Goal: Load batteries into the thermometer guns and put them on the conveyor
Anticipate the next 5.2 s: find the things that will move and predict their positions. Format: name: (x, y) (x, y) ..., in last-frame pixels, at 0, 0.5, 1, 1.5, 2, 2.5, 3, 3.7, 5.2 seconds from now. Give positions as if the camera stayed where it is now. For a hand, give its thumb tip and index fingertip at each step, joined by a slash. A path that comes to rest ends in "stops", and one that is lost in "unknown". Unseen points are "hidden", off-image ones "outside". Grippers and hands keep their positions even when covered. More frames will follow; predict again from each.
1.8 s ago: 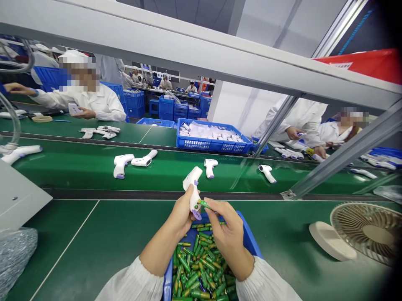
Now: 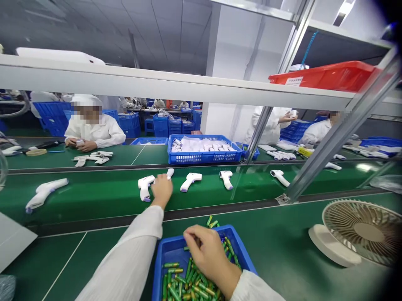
white and purple thermometer gun: (146, 186) (144, 194) (168, 198) (172, 202) (164, 205) (168, 204) (168, 204) (161, 184) hidden
white and purple thermometer gun: (45, 193) (45, 193) (45, 193) (45, 193) (45, 193) (45, 193) (45, 193) (45, 193) (168, 200)
green and gold battery: hidden hidden (182, 227) (178, 228) (168, 217) hidden hidden hidden hidden
green and gold battery: hidden hidden hidden hidden (176, 246) (175, 216) (176, 217) hidden hidden
left hand: (174, 181)/(171, 181) (154, 188)/(157, 194) (169, 200)/(174, 201) (172, 200)/(179, 204) (163, 203)/(170, 205) (168, 201)/(175, 205) (171, 200)/(177, 211) (157, 184)/(149, 188) (179, 201)/(184, 204)
right hand: (187, 236)/(184, 241) (175, 276)/(178, 266) (188, 231)/(191, 244) (186, 234)/(190, 252) (181, 248)/(169, 245) (180, 218)/(176, 215) (174, 227)/(172, 208) (176, 222)/(173, 220) (182, 226)/(189, 209)

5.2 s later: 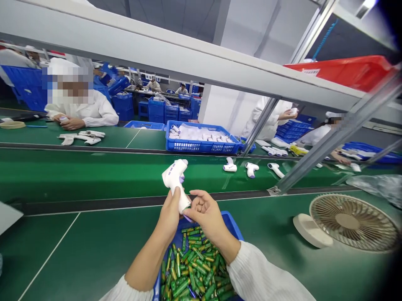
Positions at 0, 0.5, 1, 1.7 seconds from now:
white and purple thermometer gun: (177, 183) hidden hidden (178, 191)
right hand: (185, 210)/(191, 194) (269, 210)/(265, 217) (300, 229)/(303, 233) (207, 234)/(204, 232)

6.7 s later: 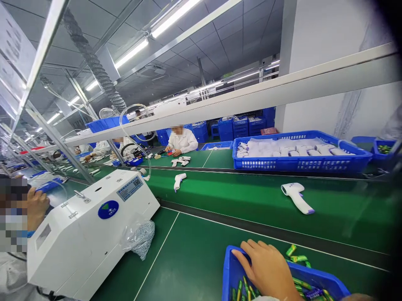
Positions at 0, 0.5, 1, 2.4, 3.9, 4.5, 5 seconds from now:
white and purple thermometer gun: (180, 180) (180, 180) (206, 176) (249, 215) (244, 211) (257, 218) (261, 202)
right hand: (236, 248)/(244, 253) (238, 248)/(244, 254) (229, 251)/(243, 248) (267, 254)/(261, 245) (259, 237)/(263, 242) (256, 233)/(257, 237) (262, 234)/(259, 224)

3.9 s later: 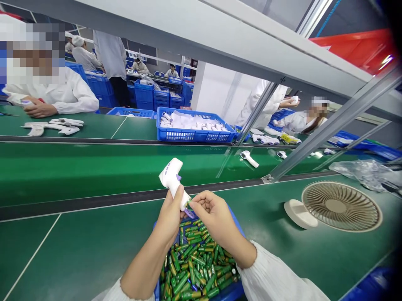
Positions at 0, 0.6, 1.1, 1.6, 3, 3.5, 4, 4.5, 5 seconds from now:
white and purple thermometer gun: (175, 183) (211, 184) (232, 169) (247, 158) stops
white and purple thermometer gun: hidden hidden hidden hidden outside (81, 157) (126, 151) (179, 187) (177, 188)
green and gold battery: hidden hidden hidden hidden hidden hidden hidden (201, 217) (194, 209)
left hand: (185, 185)/(185, 185) (189, 188)/(188, 200) unknown
right hand: (189, 203)/(191, 205) (188, 201)/(188, 204) (189, 198)/(186, 190) (206, 233)/(212, 234) (204, 239)/(199, 243) (208, 230)/(203, 231) (208, 228)/(199, 222) (200, 224)/(208, 223) (199, 211)/(192, 207)

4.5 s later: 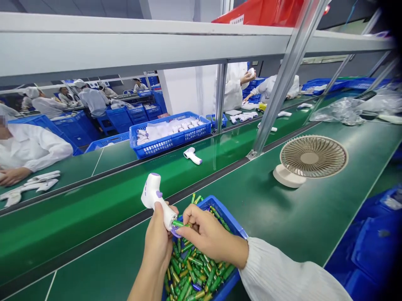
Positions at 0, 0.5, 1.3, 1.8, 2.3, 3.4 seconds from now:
white and purple thermometer gun: (158, 201) (155, 203) (150, 206) (158, 206) (159, 207) (177, 154)
green and gold battery: (178, 224) (171, 218) (161, 217) hidden hidden hidden
left hand: (159, 200)/(167, 202) (157, 200)/(168, 206) (154, 204)/(160, 206) (163, 202)/(170, 209) (170, 202)/(175, 209) (194, 179)/(197, 179)
right hand: (178, 231)/(187, 227) (176, 218)/(169, 217) (183, 234)/(184, 233) (172, 217)/(167, 217) (173, 216)/(167, 217) (194, 237)/(188, 237)

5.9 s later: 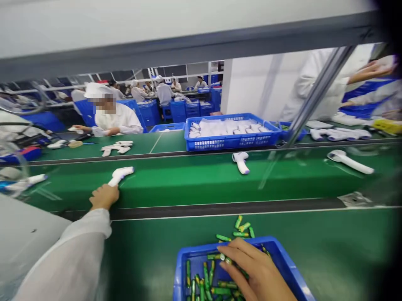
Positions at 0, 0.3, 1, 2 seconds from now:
white and purple thermometer gun: (119, 176) (127, 175) (168, 227) (182, 232)
green and gold battery: (225, 259) (234, 251) (212, 232) (208, 226)
green and gold battery: hidden hidden (227, 235) (233, 242)
left hand: (121, 186)/(111, 185) (138, 180)/(140, 179) (197, 203)/(203, 204) (201, 200)/(216, 215)
right hand: (227, 262)/(215, 253) (233, 254)/(222, 240) (212, 236)/(211, 227) (221, 239)/(225, 233)

